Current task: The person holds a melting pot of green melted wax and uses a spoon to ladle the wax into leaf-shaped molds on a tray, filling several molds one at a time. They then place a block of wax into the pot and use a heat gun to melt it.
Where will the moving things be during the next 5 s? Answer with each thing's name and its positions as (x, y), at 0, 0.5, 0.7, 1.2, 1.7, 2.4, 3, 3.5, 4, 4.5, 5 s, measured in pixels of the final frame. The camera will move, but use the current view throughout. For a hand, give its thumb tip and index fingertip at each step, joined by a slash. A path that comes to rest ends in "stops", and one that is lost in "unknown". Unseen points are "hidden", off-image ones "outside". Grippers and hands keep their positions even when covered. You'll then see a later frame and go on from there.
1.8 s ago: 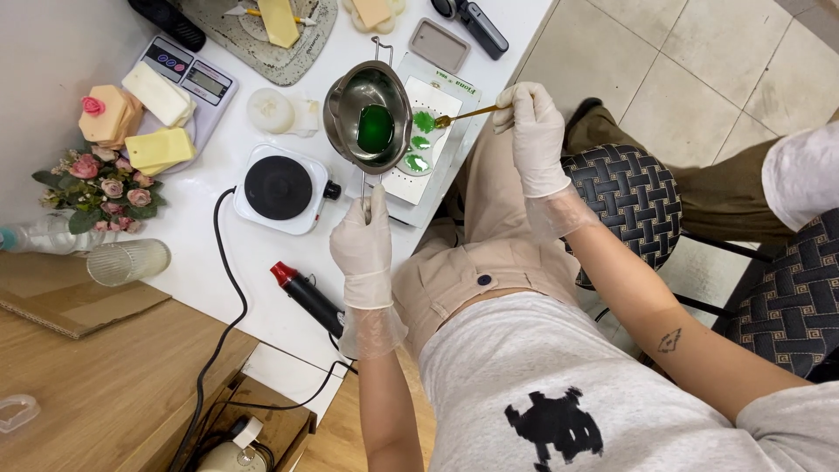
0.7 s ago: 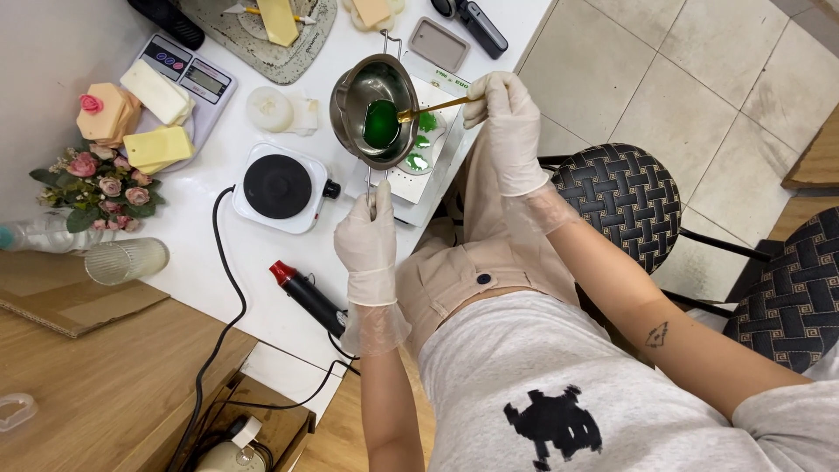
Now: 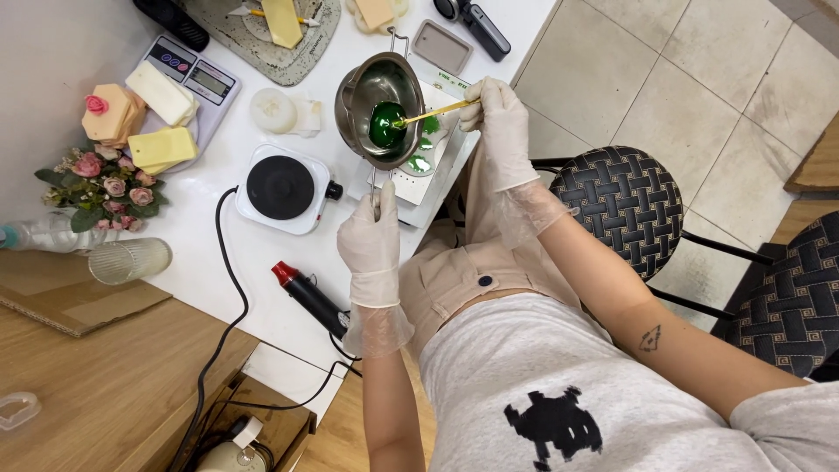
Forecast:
steel melting pot: (379, 110) (360, 109) stops
small gold spoon: (437, 111) (470, 112) (471, 111) (473, 108) (470, 109) (465, 117) (458, 118) (458, 119) (462, 106) (458, 106) (465, 99)
right hand: (489, 81)/(471, 96) (524, 84)/(507, 97) (526, 85)/(509, 97) (522, 86)/(508, 93) (516, 87)/(502, 96) (491, 106)/(487, 113) (482, 109)/(478, 118) (480, 111)/(476, 120) (487, 98)/(481, 106) (477, 100)/(473, 107) (493, 88)/(487, 96)

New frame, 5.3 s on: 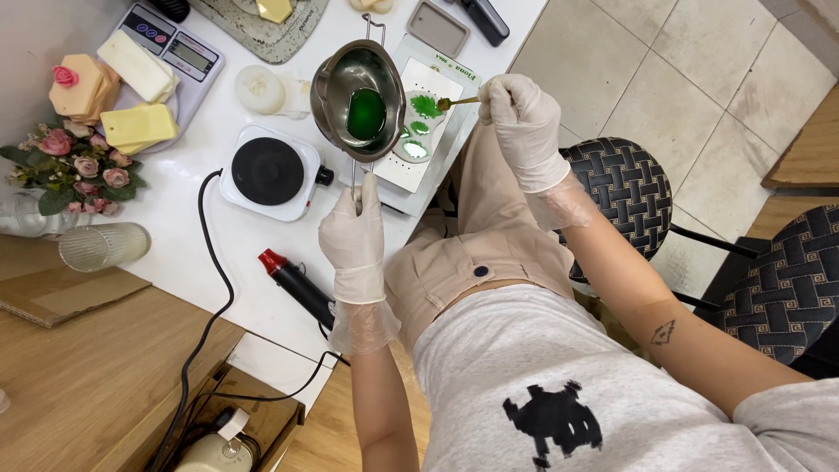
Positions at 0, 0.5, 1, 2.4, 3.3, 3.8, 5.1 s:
small gold spoon: (469, 100) (468, 103) (456, 97) (450, 94) stops
right hand: (493, 85)/(487, 95) (488, 88)/(483, 100) (475, 81)/(471, 90) (464, 72)/(460, 87) (458, 72)/(454, 87) (463, 74)/(459, 90) (425, 92)/(433, 96)

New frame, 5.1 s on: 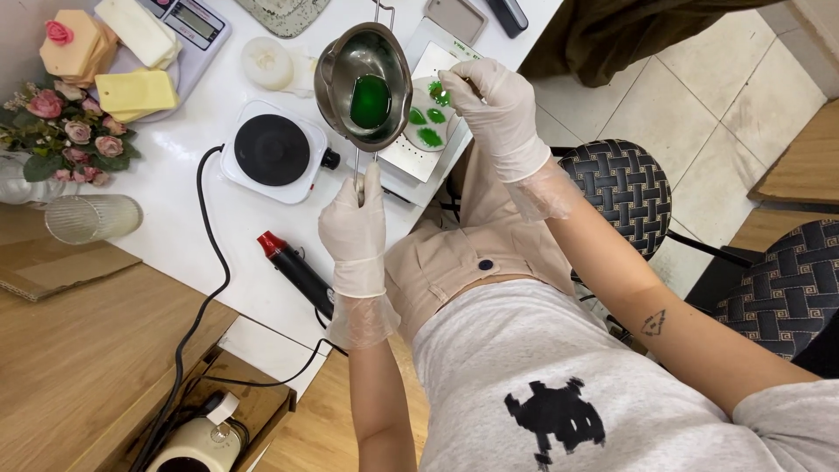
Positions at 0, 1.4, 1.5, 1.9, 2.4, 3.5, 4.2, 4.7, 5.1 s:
steel melting pot: (363, 87) (384, 77) (385, 77) (392, 74) (375, 75) (369, 81) (382, 80) stops
small gold spoon: (465, 83) (473, 64) (464, 70) (451, 81) (481, 85) (495, 83) (439, 79) (439, 83) (435, 85)
left hand: (376, 168)/(371, 196) (390, 162)/(388, 188) (393, 163)/(389, 189) (398, 163)/(393, 188) (384, 162)/(383, 188) (380, 166)/(378, 195) (390, 164)/(389, 191) stops
right hand: (443, 77)/(450, 81) (544, 33)/(513, 49) (527, 40)/(499, 55) (507, 50)/(481, 67) (544, 55)/(517, 71) (555, 55)/(530, 73) (499, 48)/(473, 65) (483, 51)/(461, 71) (492, 47)/(468, 68)

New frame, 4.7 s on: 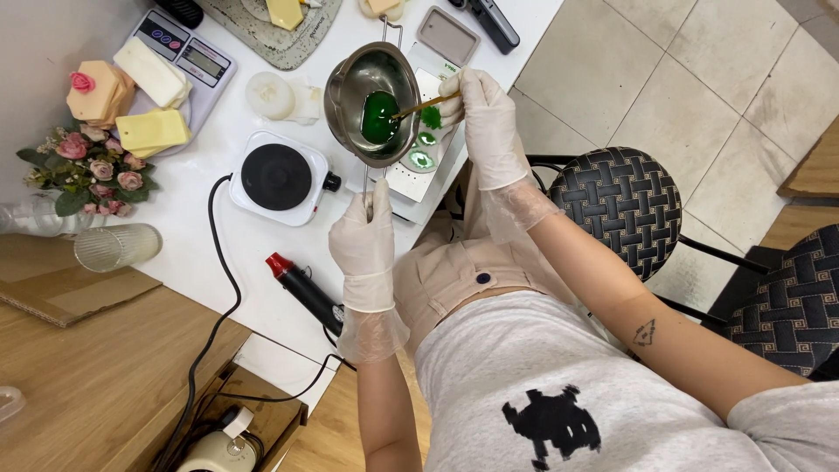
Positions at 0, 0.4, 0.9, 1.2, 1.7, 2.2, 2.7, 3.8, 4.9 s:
steel melting pot: (372, 104) (368, 106) (332, 112) (332, 115) (331, 116) (333, 116) (335, 116) (335, 115) (361, 107)
small gold spoon: (427, 104) (426, 105) (450, 102) (454, 103) (453, 102) (451, 100) (448, 96) (448, 95) (428, 99)
left hand: (384, 184)/(384, 206) (380, 185)/(379, 209) (350, 189)/(357, 208) (351, 191)/(358, 213) (350, 193)/(358, 215) (352, 193)/(360, 213) (352, 193)/(360, 213) (354, 191)/(363, 214) (376, 185)/(375, 211)
right hand: (467, 71)/(447, 91) (478, 67)/(456, 87) (505, 66)/(484, 86) (508, 68)/(486, 88) (503, 68)/(484, 88) (498, 69)/(478, 86) (494, 70)/(476, 84) (496, 65)/(478, 80) (491, 61)/(468, 81)

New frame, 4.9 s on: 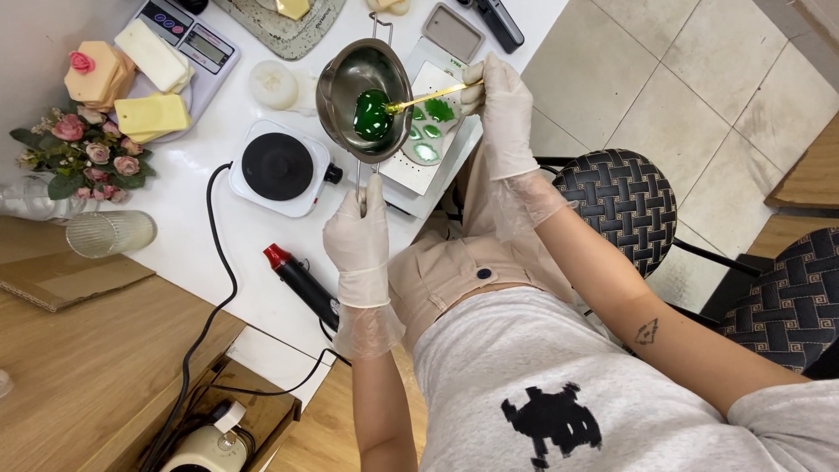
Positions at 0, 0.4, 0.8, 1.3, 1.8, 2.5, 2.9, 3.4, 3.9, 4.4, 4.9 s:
steel melting pot: (364, 100) (340, 107) (337, 111) (336, 114) (337, 115) (336, 115) (337, 116) (336, 114) (355, 111) (268, 159) (223, 198)
small gold spoon: (431, 94) (455, 95) (452, 95) (456, 95) (453, 94) (446, 97) (445, 97) (451, 88) (415, 89) (323, 178) (246, 202)
left hand: (378, 179)/(376, 205) (358, 185)/(362, 211) (355, 187)/(360, 215) (355, 189)/(360, 218) (356, 190)/(361, 219) (355, 190)/(359, 219) (355, 190)/(360, 217) (356, 190)/(363, 216) (369, 186)/(381, 211) (304, 222)/(334, 241) (266, 247)/(308, 244)
right hand: (496, 58)/(472, 78) (514, 64)/(491, 83) (505, 67)/(485, 83) (512, 66)/(490, 81) (504, 70)/(486, 83) (488, 80)/(474, 89) (485, 82)/(473, 90) (505, 68)/(487, 79) (471, 56)/(452, 75) (349, 208)/(332, 204) (376, 186)/(360, 188)

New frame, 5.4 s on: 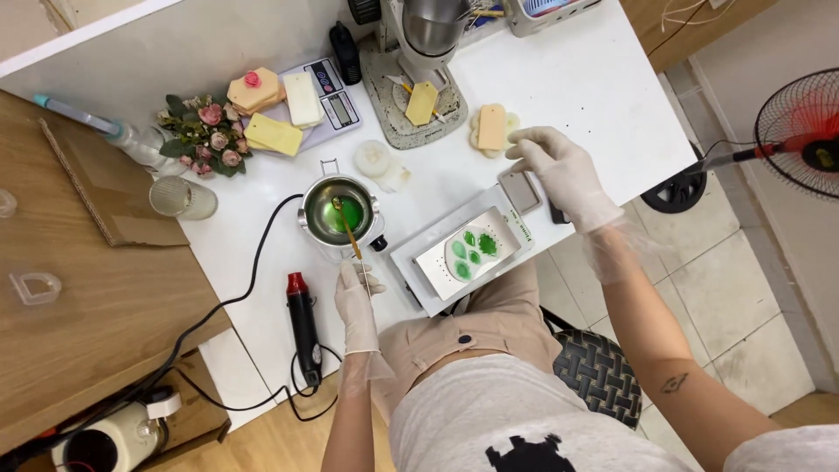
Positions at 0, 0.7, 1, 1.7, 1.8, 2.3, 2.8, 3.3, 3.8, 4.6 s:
yellow tag-shaped wax block: (421, 104) (421, 104) (420, 128) (399, 173) (388, 182) (359, 205) (340, 214) stops
left hand: (341, 261)/(364, 267) (350, 312)/(349, 317) (350, 300)/(342, 311) (359, 262)/(375, 258) (360, 260)/(379, 255) (358, 259)/(377, 254) (349, 265)/(371, 260) (328, 290)/(349, 281) (326, 336)/(349, 321) (322, 324)/(289, 336)
right hand: (520, 147)/(512, 139) (413, 98)/(409, 86) (432, 106)/(413, 105) (410, 191)/(397, 156) (398, 202)/(388, 166) (377, 221)/(375, 187) (475, 157)/(486, 131) (503, 159)/(510, 133) (504, 143)/(512, 121) (452, 160)/(452, 133)

